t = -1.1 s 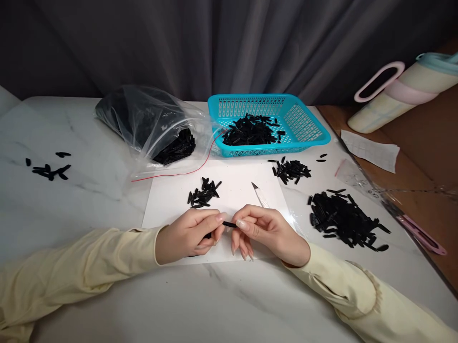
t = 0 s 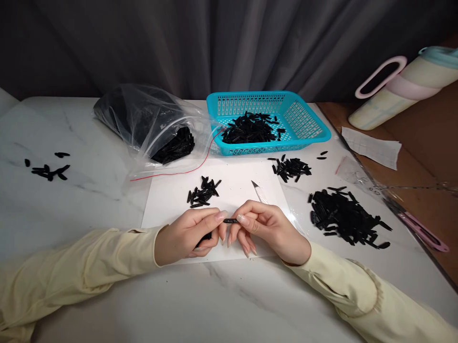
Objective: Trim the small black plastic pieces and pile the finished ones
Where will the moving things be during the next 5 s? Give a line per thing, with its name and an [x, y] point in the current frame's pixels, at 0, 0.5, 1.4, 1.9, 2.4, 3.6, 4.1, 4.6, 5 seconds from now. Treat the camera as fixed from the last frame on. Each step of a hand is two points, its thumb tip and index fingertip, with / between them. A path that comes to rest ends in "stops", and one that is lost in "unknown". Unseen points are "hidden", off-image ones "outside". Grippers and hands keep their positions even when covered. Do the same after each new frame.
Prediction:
handful of black plastic pieces: [205, 237] [204, 236] [204, 235] [204, 237] [204, 238] [205, 233] [193, 205] [178, 206] [193, 211]
small black plastic piece: [230, 221] [230, 219] [230, 219] [233, 219] [232, 217] [233, 218] [272, 120] hidden hidden
small black plastic piece: hidden hidden hidden hidden hidden hidden [189, 254] [210, 248] [229, 242]
left hand: [224, 212]/[220, 237] [225, 211]/[221, 237] [227, 211]/[218, 233] [225, 214]/[217, 235] [225, 215]/[224, 229] [225, 218]/[222, 225] [215, 191]/[207, 203] [206, 178]/[185, 192] [220, 189]/[209, 208]
right hand: [238, 216]/[239, 225] [239, 217]/[240, 224] [239, 221]/[237, 219] [242, 207]/[238, 228] [240, 216]/[240, 228] [240, 223]/[234, 222] [276, 129]/[274, 129] [189, 265]/[181, 259] [222, 232]/[224, 237]

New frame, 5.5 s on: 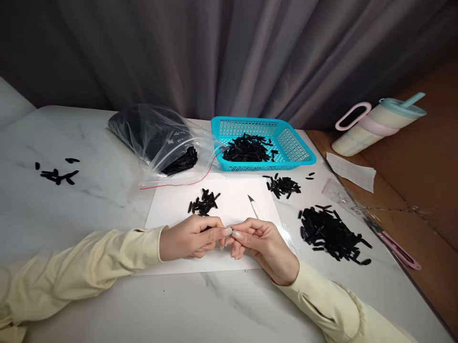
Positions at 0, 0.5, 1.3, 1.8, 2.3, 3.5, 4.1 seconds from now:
small black plastic piece: [230, 234] [228, 222] [229, 235] stops
left hand: [233, 228]/[220, 244] [226, 221]/[219, 239] [228, 222]/[200, 241] [230, 225]/[219, 245] [225, 221]/[214, 244] [225, 223]/[219, 241] [224, 223]/[221, 239]
right hand: [233, 232]/[232, 234] [231, 232]/[230, 221] [233, 238]/[226, 235] [235, 239]/[227, 238] [236, 237]/[225, 233] stops

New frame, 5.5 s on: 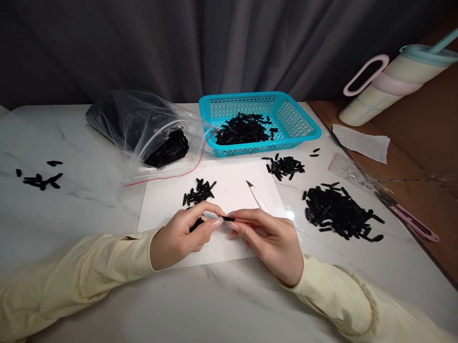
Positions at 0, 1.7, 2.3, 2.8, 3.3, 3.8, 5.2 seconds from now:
handful of black plastic pieces: [197, 224] hidden [194, 224] [196, 226] hidden hidden [195, 234]
right hand: [234, 224]/[230, 221] [182, 216]/[180, 220] [228, 215]/[230, 215] [225, 221]/[226, 211] [226, 226]/[213, 224] [225, 229]/[224, 229] [225, 222]/[222, 235]

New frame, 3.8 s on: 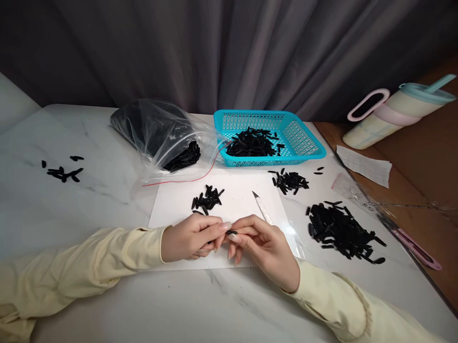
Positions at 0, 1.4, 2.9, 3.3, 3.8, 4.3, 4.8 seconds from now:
left hand: [231, 224]/[214, 244] [226, 217]/[211, 244] [223, 218]/[216, 239] [223, 218]/[219, 236] [225, 222]/[224, 233] [225, 224]/[225, 229] [225, 228]/[225, 228]

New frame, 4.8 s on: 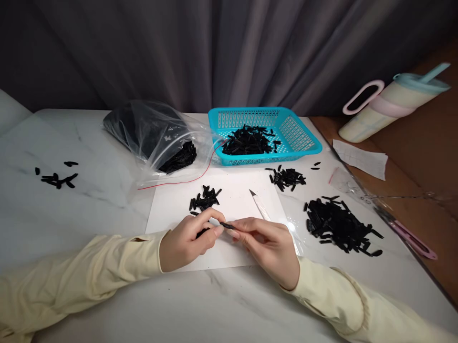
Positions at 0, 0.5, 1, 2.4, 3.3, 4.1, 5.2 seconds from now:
handful of black plastic pieces: [202, 232] [194, 229] [193, 232] [198, 217] [198, 224] [198, 225] [202, 228]
left hand: [222, 228]/[223, 229] [215, 203]/[223, 221] [217, 201]/[202, 235] [222, 211]/[221, 221] [220, 215]/[216, 231] [219, 217]/[216, 230] [219, 199]/[233, 206]
right hand: [232, 232]/[230, 234] [271, 138]/[269, 127] [217, 208]/[207, 206] [226, 223]/[228, 231] [229, 223]/[227, 234] [229, 224]/[228, 233] [215, 227]/[208, 224]

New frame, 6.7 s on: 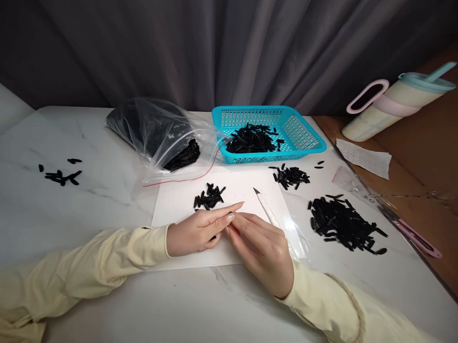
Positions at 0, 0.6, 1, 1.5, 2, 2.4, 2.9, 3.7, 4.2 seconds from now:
handful of black plastic pieces: [213, 237] [205, 215] [205, 220] stops
left hand: [234, 215]/[241, 205] [226, 208]/[220, 216] [225, 212]/[218, 228] [224, 211]/[219, 226] [224, 212]/[219, 226] [223, 212]/[217, 225] [223, 213]/[218, 225] [221, 212]/[216, 228] [221, 211]/[219, 222]

